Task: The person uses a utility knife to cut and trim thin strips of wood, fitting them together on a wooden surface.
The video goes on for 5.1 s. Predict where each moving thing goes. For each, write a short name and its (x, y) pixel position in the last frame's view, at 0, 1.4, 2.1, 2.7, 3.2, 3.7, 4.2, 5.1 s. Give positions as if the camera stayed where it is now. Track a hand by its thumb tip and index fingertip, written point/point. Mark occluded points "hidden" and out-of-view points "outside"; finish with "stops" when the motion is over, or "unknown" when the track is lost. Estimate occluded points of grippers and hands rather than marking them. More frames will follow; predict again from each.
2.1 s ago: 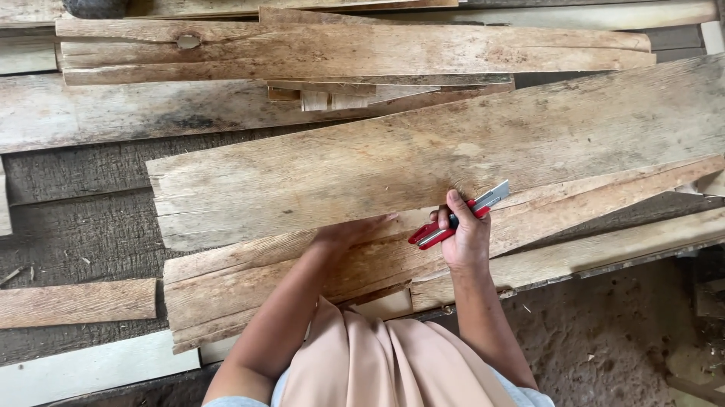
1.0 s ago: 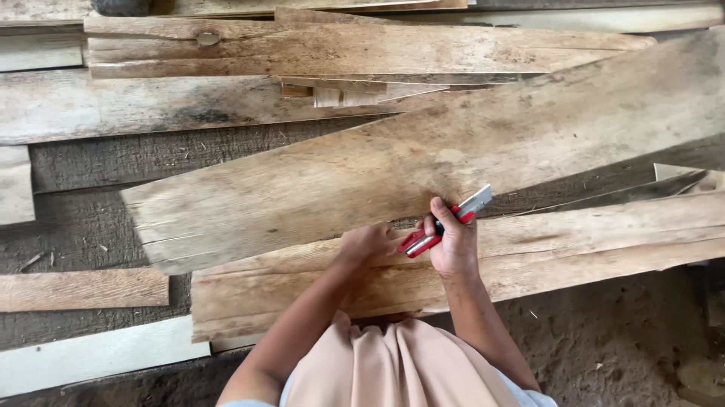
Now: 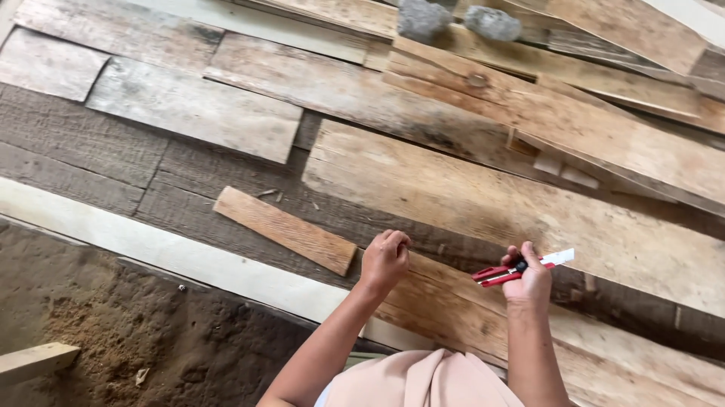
red utility knife: (522, 268) (497, 253) (491, 251) (492, 252) (487, 254) (482, 258) (484, 260) (505, 265)
long tan veneer sheet: (521, 218) (491, 226) (491, 226) (492, 225) (504, 231) (509, 238) (499, 235) (508, 232)
left hand: (404, 247)/(407, 245) (298, 141)/(302, 115) (298, 150)/(309, 122) (303, 146)/(308, 121) (308, 143)/(307, 121) (309, 145)/(308, 123) (302, 141)/(307, 118) (280, 126)/(287, 107)
right hand: (529, 240)/(529, 247) (500, 230)/(503, 234) (495, 227)/(497, 231) (496, 228)/(497, 232) (493, 230)/(493, 236) (486, 234)/(486, 243) (491, 234)/(489, 244) (509, 241)/(513, 244)

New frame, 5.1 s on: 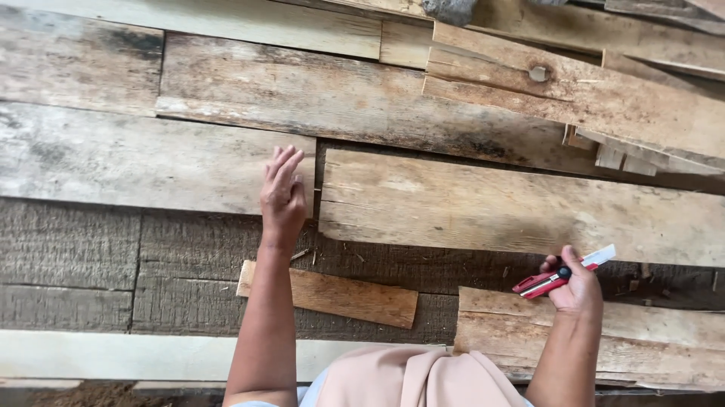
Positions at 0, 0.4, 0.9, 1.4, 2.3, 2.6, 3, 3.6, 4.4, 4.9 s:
red utility knife: (564, 274) (587, 276) (591, 268) (591, 286) (500, 315) (396, 320) (400, 303) (430, 313) (468, 287) (453, 254)
long tan veneer sheet: (532, 213) (539, 207) (548, 195) (553, 225) (514, 261) (509, 257) (509, 257) (532, 256) (517, 228) (514, 206)
left hand: (298, 178)/(303, 153) (341, 235)/(346, 214) (348, 240)/(337, 215) (344, 281)/(346, 244) (310, 264)/(312, 252) (284, 262)/(292, 256) (297, 252)/(299, 242) (287, 207)/(288, 169) (285, 176)/(288, 151) (286, 183)/(290, 152)
right hand: (565, 248)/(569, 249) (591, 250)/(597, 255) (591, 242)/(593, 245) (592, 260)/(597, 263) (481, 311)/(490, 305) (367, 322)/(377, 298) (388, 303)/(396, 290) (436, 287)/(445, 288) (478, 263)/(483, 269) (462, 230)/(468, 235)

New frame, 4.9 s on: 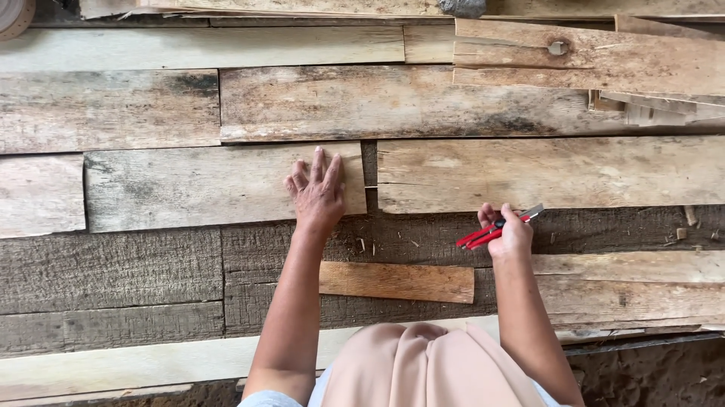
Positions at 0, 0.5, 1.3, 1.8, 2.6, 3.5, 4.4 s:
red utility knife: (498, 228) (420, 276) (470, 240) (397, 231) (361, 266) (391, 272) (331, 209)
long tan veneer sheet: (553, 173) (537, 169) stops
grey veneer sheet: (225, 185) (229, 184) (186, 234) (212, 274) (201, 283) (200, 285) (194, 287)
short orange-brown wood strip: (393, 280) (393, 280) (437, 227) (369, 221) (344, 263) stops
left hand: (339, 186)/(338, 158) (258, 211)/(248, 221) (219, 265)/(222, 268) (244, 302)/(245, 301) (319, 239)/(307, 207) (326, 240)/(307, 207) (332, 257)/(311, 208)
right hand: (504, 205)/(510, 209) (410, 298)/(411, 265) (456, 246)/(461, 235) (380, 244)/(385, 226) (349, 275)/(351, 261) (374, 262)/(378, 249) (330, 214)/(334, 208)

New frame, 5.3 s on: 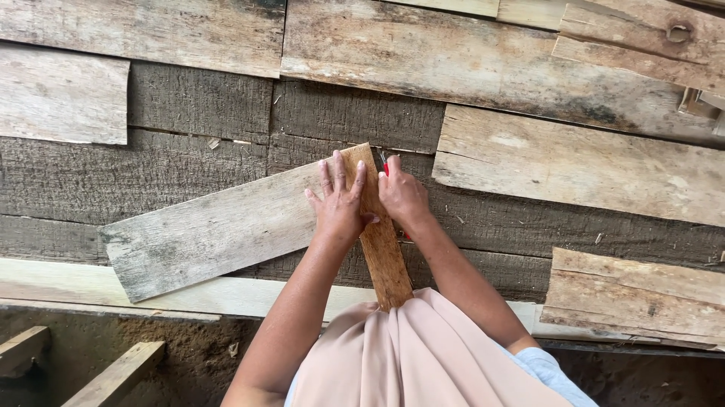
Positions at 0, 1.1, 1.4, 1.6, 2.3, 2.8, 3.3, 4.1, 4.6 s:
red utility knife: (386, 172) (380, 172) (389, 202) (391, 211) (398, 227) (388, 232) (389, 232) (385, 192) (384, 193)
left hand: (372, 219)/(362, 164) (369, 219)/(361, 165) (372, 219)/(361, 167) (372, 218)/(361, 166) (373, 220)/(360, 167) (372, 219)/(361, 166) (370, 218)/(361, 167) (367, 221)/(361, 172) (357, 224)/(361, 172)
right hand: (384, 177)/(386, 170) (377, 181)/(383, 175) (375, 190)/(384, 184) (378, 201)/(386, 196) (383, 216)/(391, 210) (362, 256)/(393, 224) (362, 253)/(394, 226) (378, 190)/(384, 187) (377, 193)/(384, 192)

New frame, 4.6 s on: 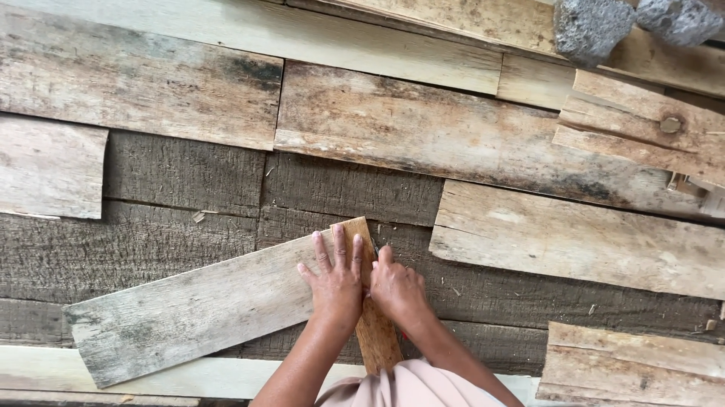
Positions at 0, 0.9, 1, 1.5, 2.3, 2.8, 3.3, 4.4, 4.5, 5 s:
red utility knife: (379, 267) (385, 281) (383, 274) (380, 272) (386, 286) (392, 296) (391, 303) (388, 301) (390, 312) (379, 264)
left hand: (351, 297)/(356, 242) (364, 293)/(356, 241) (363, 294)/(356, 241) (362, 293)/(356, 240) (366, 293)/(355, 237) (362, 293)/(356, 238) (361, 292)/(355, 238) (365, 291)/(354, 238) (369, 293)/(356, 236) (366, 300)/(355, 239)
right hand: (373, 269)/(380, 264) (380, 280)/(385, 277) (379, 274)/(384, 271) (380, 277)/(383, 273) (386, 299)/(392, 292) (395, 304)/(396, 298) (376, 277)/(382, 273) (389, 311)/(393, 308) (392, 323)/(394, 325) (376, 274)/(380, 270)

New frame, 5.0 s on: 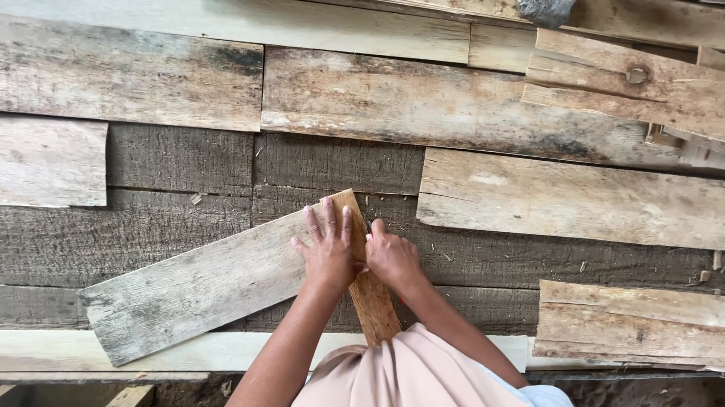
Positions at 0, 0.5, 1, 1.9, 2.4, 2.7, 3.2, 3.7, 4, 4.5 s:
red utility knife: (370, 234) (389, 281) (386, 265) (382, 267) (386, 273) (391, 274) (384, 274) stops
right hand: (367, 242)/(373, 240) (373, 257)/(380, 253) (369, 242)/(373, 237) (384, 276)/(385, 277) (387, 285)/(393, 284) (391, 282)/(397, 281) (383, 282)/(390, 283) stops

